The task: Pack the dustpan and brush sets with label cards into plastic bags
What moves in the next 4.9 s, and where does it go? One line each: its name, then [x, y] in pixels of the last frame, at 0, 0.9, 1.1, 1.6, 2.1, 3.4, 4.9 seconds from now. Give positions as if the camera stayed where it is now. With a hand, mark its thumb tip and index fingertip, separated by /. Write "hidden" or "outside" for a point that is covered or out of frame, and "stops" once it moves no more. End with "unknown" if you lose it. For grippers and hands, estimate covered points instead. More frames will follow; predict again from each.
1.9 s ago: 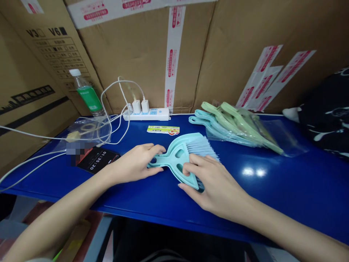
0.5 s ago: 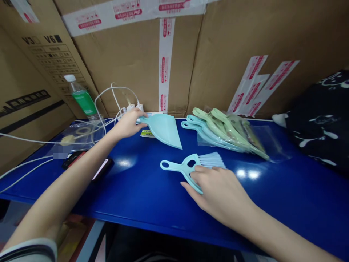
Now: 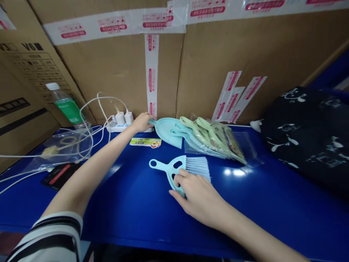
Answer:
light blue dustpan: [168, 131] [161, 129] stops
green dustpan: [217, 137] [217, 137] [219, 137] [198, 135] [150, 168] [145, 184] [128, 192]
green brush with gray bristles: [216, 134] [216, 134] [219, 135] [195, 132] [147, 166] [143, 183] [125, 189]
clear plastic bag: [237, 144] [237, 144] [226, 138] [206, 136] [152, 174] [146, 189] [131, 195]
yellow label card: [231, 140] [231, 140] [231, 139] [209, 135] [159, 168] [154, 185] [132, 141]
left hand: [152, 126]/[156, 123] [177, 124]/[185, 122] [201, 125]/[210, 125] [160, 131]/[179, 126] [107, 171]/[128, 163] [102, 186]/[123, 178] [86, 189]/[116, 180]
right hand: [173, 190]/[179, 194] [234, 137]/[227, 136] [230, 141]/[228, 144] [218, 138]/[209, 136] [172, 163]/[165, 162] [162, 182]/[165, 173] [153, 167]/[152, 166]

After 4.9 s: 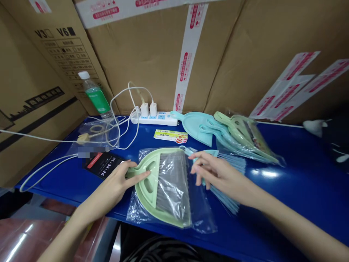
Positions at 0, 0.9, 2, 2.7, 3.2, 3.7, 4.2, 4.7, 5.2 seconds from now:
green dustpan: [161, 186] [179, 172] [187, 165] [183, 143] [185, 126] [195, 123] [200, 127] stops
green brush with gray bristles: [158, 182] [176, 164] [185, 162] [200, 171] [221, 166] [220, 161] [226, 170] stops
clear plastic bag: [170, 191] [136, 156] [99, 134] stops
green dustpan: [244, 134] [244, 134] [244, 134] [244, 134] [244, 134] [244, 134] [253, 127] [247, 129] [189, 172]
green brush with gray bristles: [244, 131] [244, 131] [244, 131] [244, 131] [244, 131] [244, 131] [254, 124] [248, 126] [185, 168]
clear plastic bag: [254, 138] [254, 138] [254, 138] [254, 138] [254, 138] [254, 138] [256, 129] [248, 132] [195, 171]
yellow label card: [257, 136] [257, 136] [257, 136] [257, 136] [257, 136] [257, 136] [238, 146] [219, 156] [199, 165]
left hand: [122, 177]/[150, 173] [107, 168]/[125, 162] [160, 165]/[159, 157] [162, 155]/[162, 146] [168, 119]/[170, 118] [177, 113]/[182, 112] [181, 119]/[190, 116] [179, 155]/[187, 152] [164, 174]/[168, 152]
right hand: [191, 165]/[187, 163] [198, 162]/[192, 152] [212, 157]/[201, 146] [191, 182]/[202, 189] [205, 171]/[216, 178] [198, 170]/[210, 175] [242, 135]/[247, 135] [248, 136]/[249, 144] [184, 194]/[184, 198]

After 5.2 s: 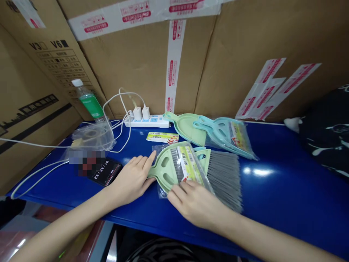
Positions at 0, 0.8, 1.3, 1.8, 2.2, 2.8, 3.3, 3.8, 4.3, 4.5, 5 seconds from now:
light blue brush: [201, 153] [201, 153] [192, 155] [204, 167] [216, 156] stops
green brush with gray bristles: [212, 167] [212, 167] [206, 161] [219, 164] [225, 171] stops
green dustpan: [177, 171] [163, 178] [154, 185] [155, 186] [159, 187] [159, 188] [158, 188] [159, 188] [152, 195] [150, 191] [161, 182]
green brush with gray bristles: [173, 168] [158, 176] [148, 183] [149, 184] [154, 185] [153, 185] [154, 185] [154, 186] [147, 193] [145, 189] [157, 177]
clear plastic bag: [184, 171] [164, 184] [162, 189] [162, 190] [165, 190] [166, 191] [165, 191] [166, 192] [158, 200] [156, 195] [166, 184]
yellow label card: [188, 165] [172, 175] [163, 182] [163, 185] [168, 186] [168, 186] [168, 186] [181, 180] [160, 138] [157, 138] [157, 138]
left hand: [154, 174]/[158, 153] [138, 182]/[144, 162] [126, 185]/[135, 167] [126, 184]/[136, 167] [131, 183]/[142, 167] [130, 183]/[142, 167] [131, 182]/[142, 167] [129, 185]/[141, 169] [122, 191]/[135, 173] [119, 187]/[132, 169] [131, 176]/[142, 157]
right hand: [172, 193]/[172, 197] [182, 187]/[176, 181] [186, 168]/[180, 160] [191, 161]/[184, 155] [190, 178]/[179, 181] [180, 177]/[185, 188] [179, 180]/[166, 161] [186, 175]/[174, 152] [166, 131]/[160, 122] [165, 141]/[161, 143] [176, 173]/[176, 167]

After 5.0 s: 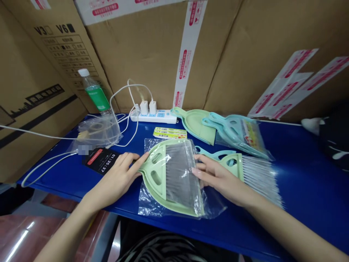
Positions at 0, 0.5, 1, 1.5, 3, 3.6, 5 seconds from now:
green dustpan: [171, 178] [177, 173] [180, 165] [180, 166] [193, 142] [182, 124] [202, 124]
green brush with gray bristles: [166, 173] [172, 169] [176, 160] [176, 160] [198, 166] [235, 161] [239, 172]
clear plastic bag: [179, 180] [169, 167] [93, 127] [93, 131] stops
left hand: [139, 171]/[151, 152] [140, 182]/[157, 176] [64, 145]/[82, 138] [68, 143]/[80, 135] [161, 165]/[173, 153] [165, 121]/[166, 117] [188, 113]/[194, 111]
right hand: [189, 170]/[186, 163] [195, 167]/[189, 157] [199, 161]/[194, 152] [199, 161]/[194, 152] [191, 189]/[195, 193] [225, 170]/[231, 175] [240, 134]/[230, 129]

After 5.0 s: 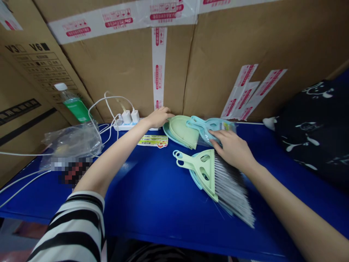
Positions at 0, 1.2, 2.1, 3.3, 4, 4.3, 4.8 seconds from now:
light blue brush: [196, 180] [196, 180] [196, 182] hidden [215, 187] stops
green brush with gray bristles: [210, 178] [210, 178] [203, 192] [221, 177] stops
green brush with gray bristles: [213, 173] [213, 173] [208, 178] [223, 169] stops
light blue dustpan: [218, 130] [216, 127] [151, 171] [148, 189] [149, 189] [149, 190] [147, 197]
light blue brush: [216, 127] [214, 124] [146, 169] [144, 186] [145, 186] [145, 187] [142, 194]
clear plastic bag: [226, 131] [219, 130] [155, 178] [154, 193] [153, 194] [152, 194] [151, 202]
yellow label card: [228, 127] [225, 121] [156, 169] [155, 186] [155, 186] [153, 190] [172, 179]
left hand: [167, 120]/[173, 119] [195, 121]/[203, 116] [110, 177]/[132, 161] [114, 185]/[133, 174] [115, 186]/[135, 174] [115, 186]/[135, 174] [113, 192]/[133, 178]
right hand: [211, 138]/[204, 133] [214, 133]/[207, 126] [183, 163]/[175, 154] [177, 177]/[173, 181] [173, 183]/[177, 193] [171, 177]/[167, 184] [180, 177]/[167, 170]

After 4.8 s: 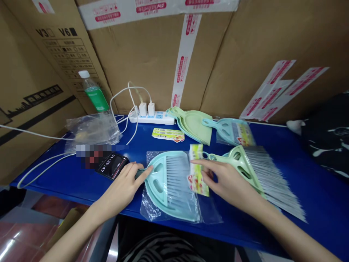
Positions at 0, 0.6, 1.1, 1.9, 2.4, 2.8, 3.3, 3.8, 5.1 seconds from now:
light blue dustpan: [172, 185] [169, 190] [168, 188] [186, 175] [188, 165] [187, 166] [187, 173] [192, 169] [181, 125]
light blue brush: [167, 182] [165, 185] [163, 184] [181, 169] [183, 158] [182, 159] [182, 168] [195, 164] [267, 164]
clear plastic bag: [179, 189] [176, 195] [174, 191] [192, 185] [149, 160] [122, 145] [95, 129] stops
yellow label card: [197, 170] [168, 134] stops
left hand: [135, 177]/[155, 167] [134, 181]/[153, 170] [131, 177]/[152, 167] [156, 193]/[168, 188] unknown
right hand: [202, 170]/[187, 162] [174, 130]/[162, 121] [184, 156]/[186, 161] [202, 163]/[189, 147] [208, 155]/[200, 146] [205, 158]/[196, 145] [208, 157]/[196, 143] [182, 190]/[191, 191] [253, 167]/[264, 179]

